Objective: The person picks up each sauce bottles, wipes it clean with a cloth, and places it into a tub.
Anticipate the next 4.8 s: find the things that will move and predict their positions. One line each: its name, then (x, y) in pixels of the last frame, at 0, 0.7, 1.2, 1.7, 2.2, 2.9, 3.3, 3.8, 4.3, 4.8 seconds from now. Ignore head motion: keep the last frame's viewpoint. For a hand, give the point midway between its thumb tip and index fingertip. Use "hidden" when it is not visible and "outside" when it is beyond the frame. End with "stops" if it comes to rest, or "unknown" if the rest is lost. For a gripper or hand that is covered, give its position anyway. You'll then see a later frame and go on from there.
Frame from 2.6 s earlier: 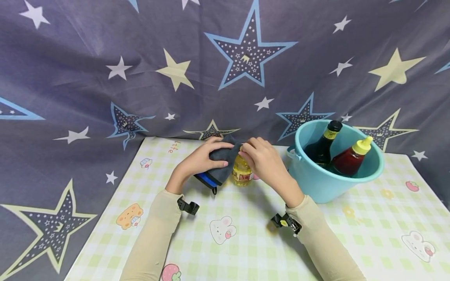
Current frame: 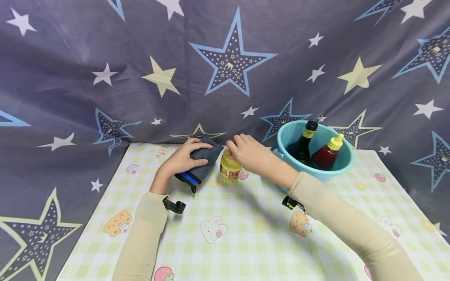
small yellow oil bottle: (230, 165) (264, 136) (300, 130) (307, 139) (304, 146) (300, 152) (297, 155) hidden hidden hidden
right hand: (224, 152) (259, 117) (298, 109) (302, 122) (298, 132) (293, 145) (288, 151) (286, 155) (286, 155) (289, 157)

